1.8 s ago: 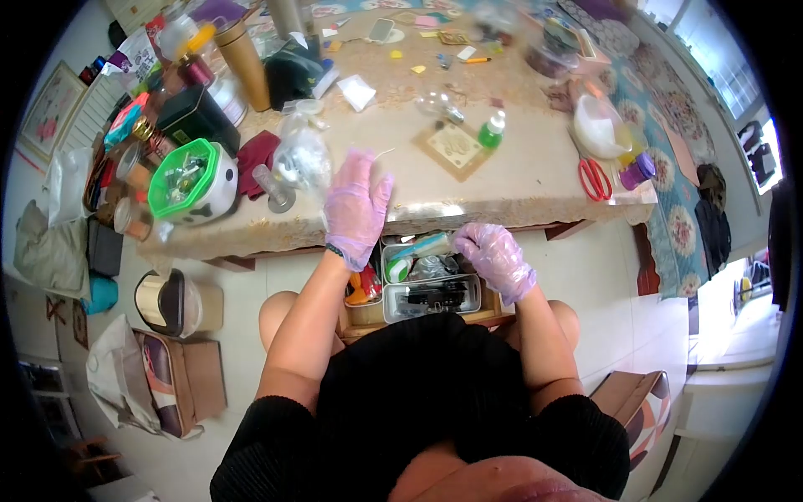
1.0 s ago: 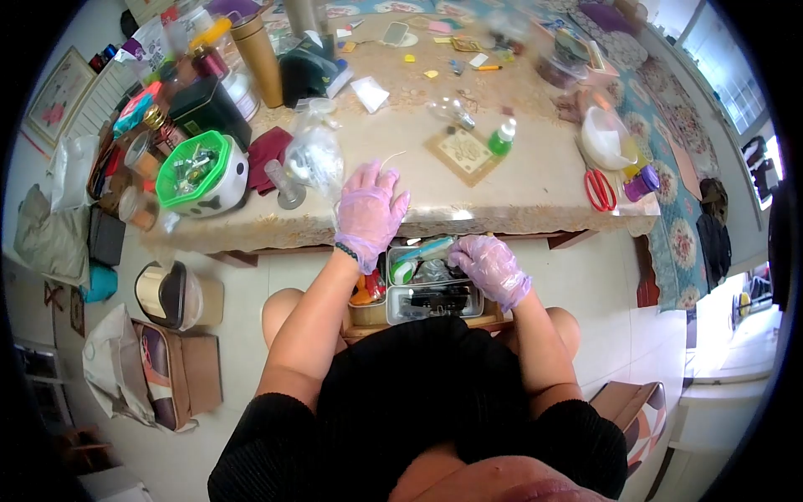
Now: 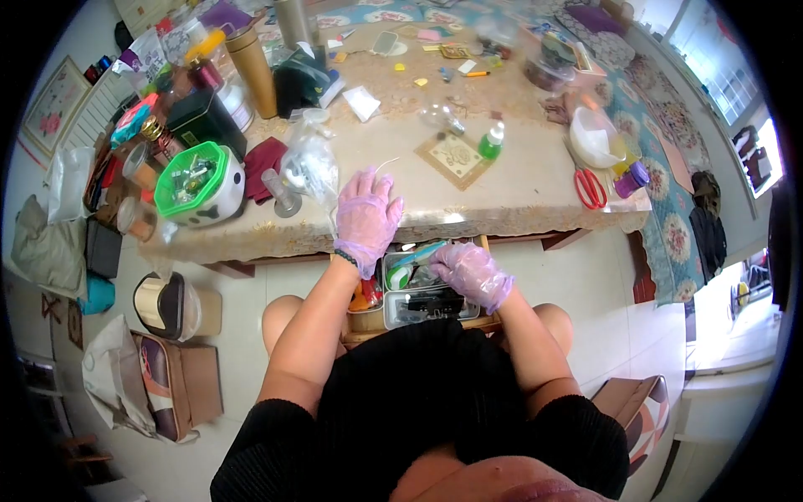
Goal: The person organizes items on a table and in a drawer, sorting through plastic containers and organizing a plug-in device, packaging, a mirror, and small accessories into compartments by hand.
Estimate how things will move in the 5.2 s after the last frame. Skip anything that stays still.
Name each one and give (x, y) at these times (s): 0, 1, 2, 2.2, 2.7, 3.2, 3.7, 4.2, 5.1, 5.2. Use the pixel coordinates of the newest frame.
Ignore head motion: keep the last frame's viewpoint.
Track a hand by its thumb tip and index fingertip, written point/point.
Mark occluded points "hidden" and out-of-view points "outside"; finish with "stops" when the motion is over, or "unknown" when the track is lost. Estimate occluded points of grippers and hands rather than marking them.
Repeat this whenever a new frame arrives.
small white packet: (361, 103) (361, 103) (364, 94) (368, 97) (380, 105) stops
clear wrapper with yellow label: (310, 120) (310, 120) (310, 120) (310, 120) (317, 118) (356, 138) (367, 136) stops
small round translucent container: hidden hidden hidden hidden hidden (348, 152) (386, 199) (396, 205) hidden hidden
clear bag of white face masks: (310, 168) (310, 168) (294, 165) (299, 170) (299, 183) stops
left hand: (398, 202)/(387, 178) (396, 202)/(385, 183) (347, 178)/(319, 158) (367, 191)/(349, 173) (367, 192)/(353, 183) (357, 176)/(341, 151) (382, 192)/(382, 179) (394, 203)/(401, 193) (395, 308)/(402, 298) (402, 309)/(411, 297)
right hand: (435, 268)/(434, 264) (431, 278)/(432, 273) (365, 98)/(365, 90) (359, 101)/(355, 83) (318, 123)/(319, 108) (365, 132)/(361, 133) (330, 111)/(325, 94) (391, 125)/(386, 115) (480, 311)/(478, 310) (477, 310)/(473, 308)

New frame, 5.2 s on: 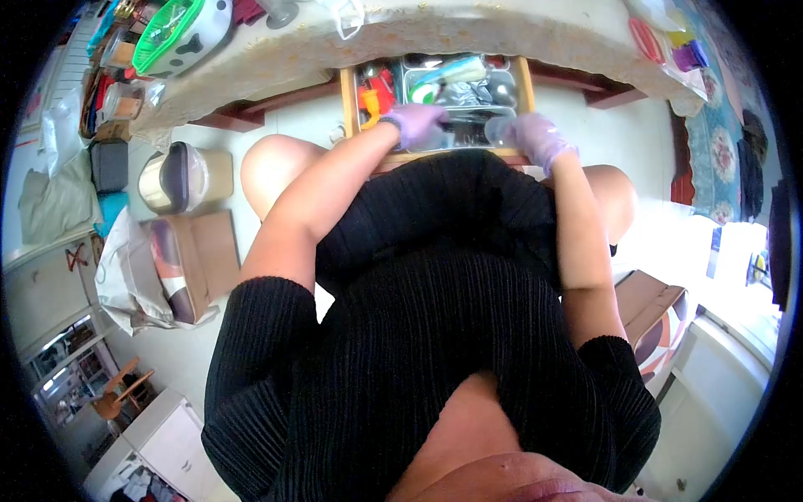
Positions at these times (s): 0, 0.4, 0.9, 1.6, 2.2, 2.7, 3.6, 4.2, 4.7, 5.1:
small clear plastic cup: (498, 129) (497, 129) (491, 125) (481, 132) (469, 129) (450, 125) hidden hidden hidden hidden
green plastic basket: (166, 33) (166, 33) (166, 33) (166, 33) (166, 33) (167, 28) (183, 14) (159, 45) (161, 35) (161, 35)
left hand: (427, 132)/(437, 120) (422, 115)/(425, 108) (423, 137)/(422, 134) (429, 134)/(425, 129) (280, 25)/(283, 12) (157, 67)/(154, 54) (153, 53)/(154, 50) (147, 59)/(146, 50) (398, 149)/(395, 146) (427, 182)/(417, 158)
right hand: (515, 137)/(510, 136) (514, 137)/(504, 126) (501, 127)/(506, 130) (485, 127)/(487, 123) (478, 132)/(479, 122) (399, 74)/(393, 67) (205, 44)/(185, 28) (401, 98)/(393, 93) (473, 140)/(482, 132) (470, 163)/(475, 149)

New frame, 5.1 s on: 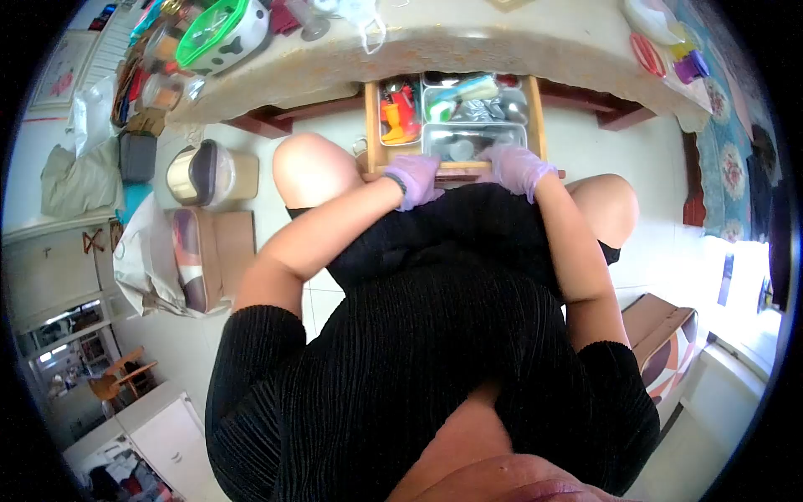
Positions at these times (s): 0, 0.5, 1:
left hand: (439, 189)/(431, 167) (440, 178)/(449, 147) (410, 162)/(415, 156)

